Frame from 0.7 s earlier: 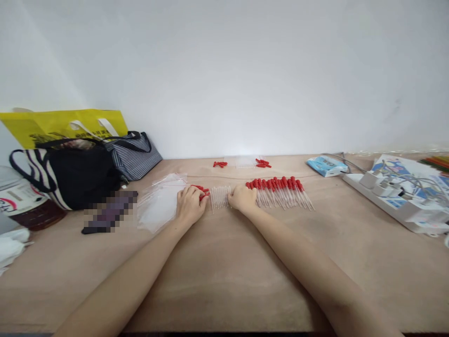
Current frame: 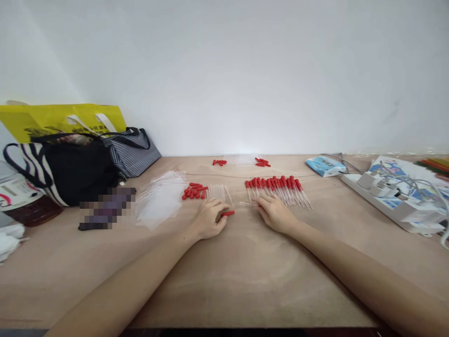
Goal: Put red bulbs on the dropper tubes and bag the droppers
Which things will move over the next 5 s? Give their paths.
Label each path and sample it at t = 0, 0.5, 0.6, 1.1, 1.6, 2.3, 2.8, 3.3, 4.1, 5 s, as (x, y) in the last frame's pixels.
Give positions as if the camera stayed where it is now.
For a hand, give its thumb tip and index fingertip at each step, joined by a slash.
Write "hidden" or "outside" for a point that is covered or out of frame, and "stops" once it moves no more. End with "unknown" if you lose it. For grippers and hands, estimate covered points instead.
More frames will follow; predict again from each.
red rubber bulb: (228, 213) (231, 211) (232, 210) (230, 214) (232, 219) (250, 180) hidden hidden hidden hidden
clear dropper tube: (248, 204) (245, 211) (245, 211) (242, 215) (241, 220) (252, 190) hidden hidden hidden hidden
red rubber bulb: hidden hidden hidden hidden hidden hidden (198, 195) (194, 193) (232, 212) (232, 211)
clear dropper tube: (229, 196) (229, 196) (229, 196) (229, 196) (229, 196) (229, 196) (229, 196) (235, 201) (247, 209) (244, 213)
left hand: (225, 216)/(230, 212) (230, 210)/(232, 213) (230, 210)/(233, 212) (233, 214)/(234, 217) (236, 220)/(236, 224) (217, 206)/(218, 197) (204, 196)/(200, 196) (203, 190)/(202, 192) (233, 213)/(234, 215) (235, 212)/(236, 215)
right hand: (257, 206)/(252, 204) (254, 215)/(249, 214) (254, 215)/(248, 214) (251, 219)/(245, 219) (247, 221)/(242, 223) (254, 190)/(253, 187) (241, 190)/(242, 191) (230, 192)/(232, 190) (254, 213)/(250, 213) (251, 217)/(247, 218)

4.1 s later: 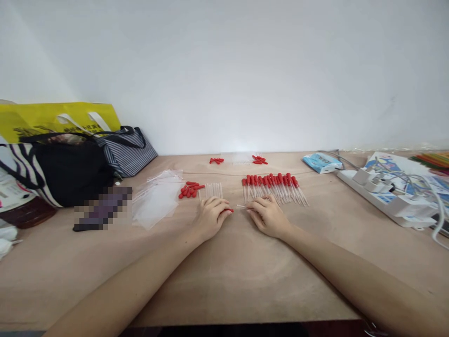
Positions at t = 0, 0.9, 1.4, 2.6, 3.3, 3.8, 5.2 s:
red rubber bulb: (228, 211) (228, 209) (230, 216) (259, 179) hidden hidden hidden
clear dropper tube: (243, 207) (240, 211) (241, 216) (261, 188) hidden hidden hidden
red rubber bulb: hidden hidden hidden hidden (192, 193) (191, 193) (228, 209)
clear dropper tube: hidden hidden hidden hidden (201, 198) (225, 220) (240, 210)
left hand: (229, 211)/(231, 213) (231, 210)/(232, 213) (233, 216)/(234, 219) (208, 199)/(202, 194) (197, 194)/(194, 194) (195, 193)/(192, 194) (227, 210)/(232, 210)
right hand: (250, 210)/(246, 211) (247, 215)/(243, 216) (248, 216)/(245, 218) (261, 185)/(260, 186) (198, 205)/(203, 205) (235, 227)/(240, 228) (251, 213)/(241, 210)

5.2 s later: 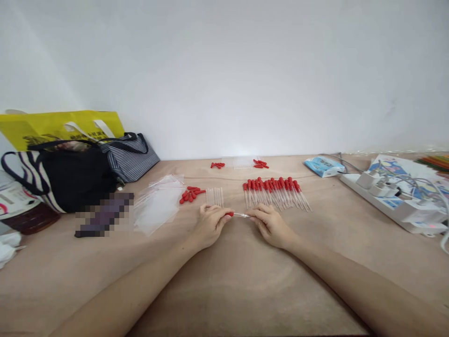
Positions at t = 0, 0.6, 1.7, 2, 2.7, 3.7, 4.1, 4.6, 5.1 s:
red rubber bulb: (229, 214) (229, 222) (271, 182) (269, 184) hidden hidden hidden hidden hidden
red rubber bulb: hidden hidden hidden hidden (188, 197) (223, 222) (230, 215) (229, 218) (228, 223)
clear dropper tube: hidden hidden hidden hidden hidden (247, 212) (241, 217) (240, 219) (240, 222)
left hand: (229, 215)/(233, 215) (233, 222)/(233, 226) (207, 203)/(205, 195) (197, 200)/(195, 196) (193, 194)/(191, 196) (227, 222)/(232, 216) (230, 217)/(232, 217) (230, 218)/(232, 222) (233, 223)/(234, 226)
right hand: (253, 219)/(243, 216) (255, 222)/(242, 223) (270, 190)/(269, 188) (269, 189)/(269, 189) (220, 196)/(226, 198) (258, 216)/(251, 214) (251, 220)/(247, 220) (251, 221)/(245, 223) (251, 223)/(245, 225)

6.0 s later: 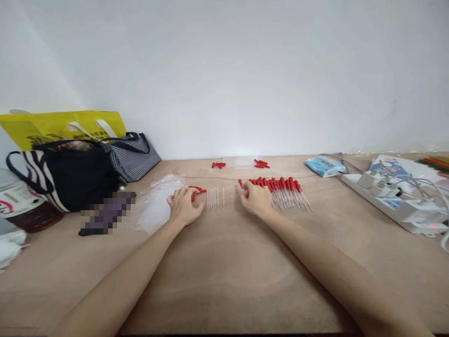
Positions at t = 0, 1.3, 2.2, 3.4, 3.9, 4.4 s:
clear dropper tube: hidden hidden (244, 200) (247, 208) (238, 213) (239, 218)
red rubber bulb: hidden hidden hidden (204, 201) (198, 186) (198, 186)
left hand: (200, 202)/(199, 194) (209, 190)/(205, 192) (208, 187)/(208, 186) (227, 214)/(229, 209) (230, 215)/(233, 212) (231, 216)/(234, 218)
right hand: (246, 196)/(243, 190) (238, 197)/(241, 199) (248, 206)/(252, 211) (258, 212)/(249, 207) (249, 219)/(240, 215) (250, 221)/(242, 221)

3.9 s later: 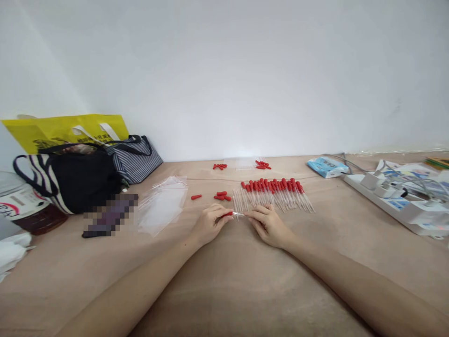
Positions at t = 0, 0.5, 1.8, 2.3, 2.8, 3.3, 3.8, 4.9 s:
red rubber bulb: (229, 213) (231, 218) (233, 220) (248, 188) hidden hidden hidden hidden
red rubber bulb: (196, 198) (196, 198) (196, 198) (200, 189) (202, 192) (218, 218) (227, 215) (231, 217)
clear dropper tube: hidden hidden hidden hidden hidden (236, 206) (237, 210) (244, 215)
red rubber bulb: hidden hidden hidden (226, 216) (226, 216) (226, 216) hidden (253, 213)
left hand: (232, 217)/(235, 214) (233, 218)/(236, 219) (237, 223)/(239, 219) (198, 194)/(204, 189) (200, 190)/(204, 193) (225, 216)/(228, 211) (229, 218)/(233, 218) (234, 218)/(238, 216)
right hand: (251, 220)/(242, 216) (252, 223)/(244, 222) (247, 225)/(244, 225) (252, 198)/(251, 194) (245, 193)/(245, 194) (235, 210)/(240, 214) (242, 216)/(247, 220) (252, 215)/(251, 217)

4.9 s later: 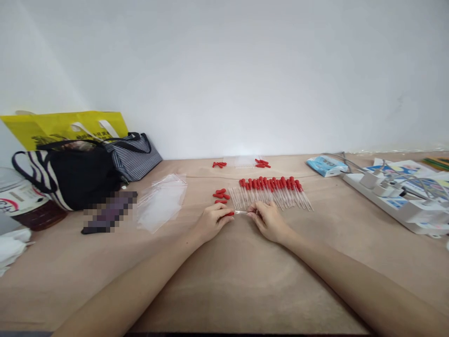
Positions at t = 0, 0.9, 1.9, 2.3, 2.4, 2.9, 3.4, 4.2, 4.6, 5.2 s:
red rubber bulb: (229, 214) (232, 221) (231, 213) (254, 181) (252, 181) hidden hidden hidden hidden hidden
red rubber bulb: hidden hidden hidden hidden hidden (216, 199) (216, 203) (232, 210) (232, 212) (232, 217)
clear dropper tube: hidden hidden hidden hidden hidden hidden (236, 194) (244, 211) (242, 213) (242, 217)
left hand: (232, 216)/(236, 214) (234, 221)/(236, 226) (234, 215)/(235, 207) (217, 202)/(221, 199) (218, 202)/(220, 201) (217, 201)/(221, 198) (220, 205)/(221, 204) (233, 213)/(236, 212) (234, 214)/(236, 214) (234, 218)/(234, 221)
right hand: (250, 213)/(250, 215) (250, 217)/(248, 222) (249, 219)/(247, 220) (253, 189)/(253, 186) (251, 189)/(250, 188) (241, 194)/(244, 198) (240, 193)/(243, 198) (254, 216)/(250, 217) (252, 220)/(250, 221) (253, 216)/(250, 221)

